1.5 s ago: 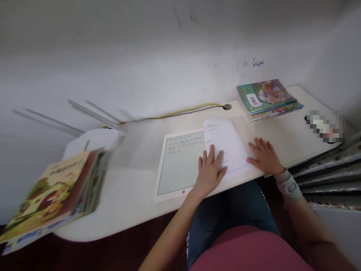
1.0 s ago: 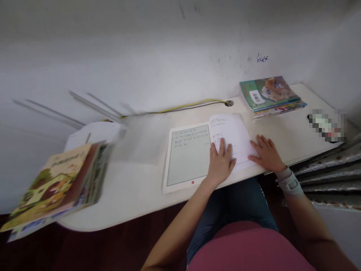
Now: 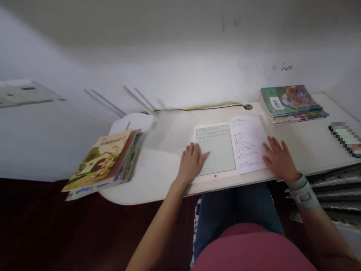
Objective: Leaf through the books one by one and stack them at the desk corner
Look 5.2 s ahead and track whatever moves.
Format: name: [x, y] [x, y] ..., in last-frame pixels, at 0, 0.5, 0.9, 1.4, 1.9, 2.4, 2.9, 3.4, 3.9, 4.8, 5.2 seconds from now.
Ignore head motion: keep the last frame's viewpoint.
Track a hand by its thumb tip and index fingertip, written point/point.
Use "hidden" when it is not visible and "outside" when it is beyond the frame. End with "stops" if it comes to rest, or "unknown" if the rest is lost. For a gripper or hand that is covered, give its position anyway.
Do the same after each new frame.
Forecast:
orange Chinese workbook: [233, 148] [230, 153] [231, 153] [233, 152] [236, 152] [237, 152] [238, 153] [237, 152] [231, 153] [249, 147] [250, 148]
left hand: [206, 153]/[197, 144] [195, 163]/[187, 153] [194, 163]/[190, 154] [194, 162]/[190, 155] [193, 162]/[191, 154] [193, 162]/[192, 153] [205, 168]/[202, 159] [196, 165]/[196, 164] [206, 139]/[207, 142] [230, 158]/[230, 151] [230, 159]/[229, 151]
right hand: [262, 155]/[261, 145] [238, 165]/[240, 151] [240, 165]/[242, 150] [244, 165]/[245, 151] [246, 165]/[247, 151] [247, 165]/[248, 151] [247, 165]/[248, 152] [247, 165]/[247, 152] [239, 160]/[234, 148] [273, 146]/[274, 133] [266, 145]/[265, 138]

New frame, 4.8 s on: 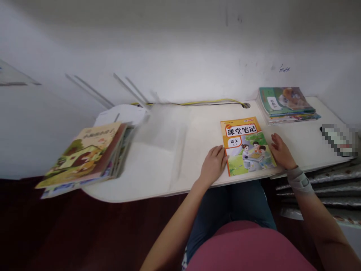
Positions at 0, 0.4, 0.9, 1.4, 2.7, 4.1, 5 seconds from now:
orange Chinese workbook: [246, 145] [246, 146] [248, 148] [240, 146] [242, 148] [234, 148] [234, 151]
left hand: [227, 156]/[227, 149] [227, 157]/[226, 149] [235, 159]/[233, 149] [201, 156]/[197, 143] [207, 159]/[198, 142] [201, 155]/[193, 141] [182, 158]/[184, 150]
right hand: [269, 145]/[270, 132] [262, 144]/[261, 137] [253, 146]/[243, 132] [213, 154]/[214, 142] [216, 135]/[219, 124] [223, 162]/[223, 139] [219, 163]/[221, 145]

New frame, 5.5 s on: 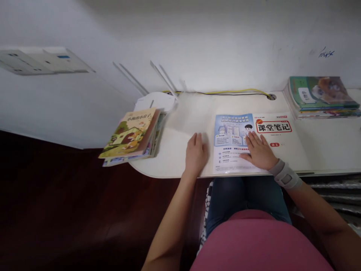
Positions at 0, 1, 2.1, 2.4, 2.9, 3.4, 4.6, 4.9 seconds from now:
left hand: [204, 144]/[202, 133] [242, 147]/[234, 119] [235, 113]/[233, 114] [230, 115]/[229, 116] [247, 120]/[245, 118] [254, 130]/[251, 119] [237, 128]/[231, 119] [226, 128]/[222, 123]
right hand: [239, 154]/[245, 136] [275, 153]/[271, 144] [286, 122]/[286, 127] [283, 118]/[280, 116] [280, 115]/[277, 113] [249, 123]/[245, 119] [265, 128]/[263, 120] [266, 124]/[264, 122]

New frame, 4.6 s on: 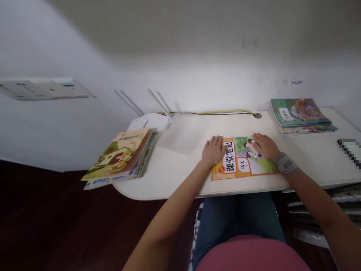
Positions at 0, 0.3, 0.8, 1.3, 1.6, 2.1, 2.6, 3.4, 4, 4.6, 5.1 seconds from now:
left hand: [226, 145]/[221, 137] [215, 146]/[212, 142] [221, 140]/[219, 134] [219, 137]/[215, 139] [219, 135]/[215, 140] [221, 136]/[215, 140] [219, 139]/[215, 144] [228, 141]/[228, 143] [224, 144]/[220, 140] [224, 136]/[220, 138] [219, 161]/[217, 161]
right hand: [253, 144]/[251, 137] [254, 141]/[252, 139] [252, 141]/[251, 136] [261, 133]/[267, 138] [260, 130]/[269, 137] [234, 134]/[234, 136] [253, 134]/[259, 139] [250, 150]/[251, 139] stops

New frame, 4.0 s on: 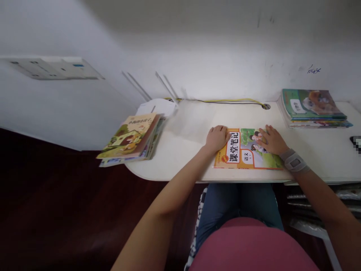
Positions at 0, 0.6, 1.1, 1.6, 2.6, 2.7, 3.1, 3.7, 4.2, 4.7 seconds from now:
orange Chinese workbook: [247, 148] [248, 148] [249, 149] [268, 117] [310, 102] stops
clear plastic book cover: hidden hidden hidden hidden hidden hidden hidden [191, 122] [189, 120] [253, 112]
left hand: [229, 133]/[226, 129] [230, 125]/[225, 127] [224, 149]/[222, 149] [229, 126]/[232, 124] [287, 102]/[284, 100] [286, 103]/[282, 99] [287, 102]/[279, 98] [207, 132]/[203, 124] [189, 132]/[192, 136] [244, 134]/[246, 122]
right hand: [257, 141]/[260, 130] [257, 141]/[260, 129] [256, 141]/[258, 130] [264, 131]/[267, 126] [266, 131]/[264, 132] [267, 132]/[264, 131] [268, 132]/[264, 132] [268, 133]/[265, 132] [269, 134]/[266, 132] [242, 146]/[252, 129]

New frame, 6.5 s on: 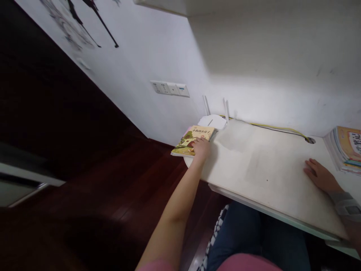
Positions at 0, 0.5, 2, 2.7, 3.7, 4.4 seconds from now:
yellow picture book with a house on the cover: [193, 141] [192, 120] [286, 174] [261, 164] [261, 163] [273, 169]
left hand: [205, 144]/[201, 138] [192, 132]/[191, 131] [274, 164]/[276, 162] [251, 156]/[253, 156] [253, 158]/[253, 153] [295, 188]/[293, 162]
right hand: [305, 169]/[304, 164] [304, 169]/[303, 163] [310, 168]/[303, 160] [311, 167]/[305, 160] [269, 187]/[272, 172] [296, 174]/[294, 185]

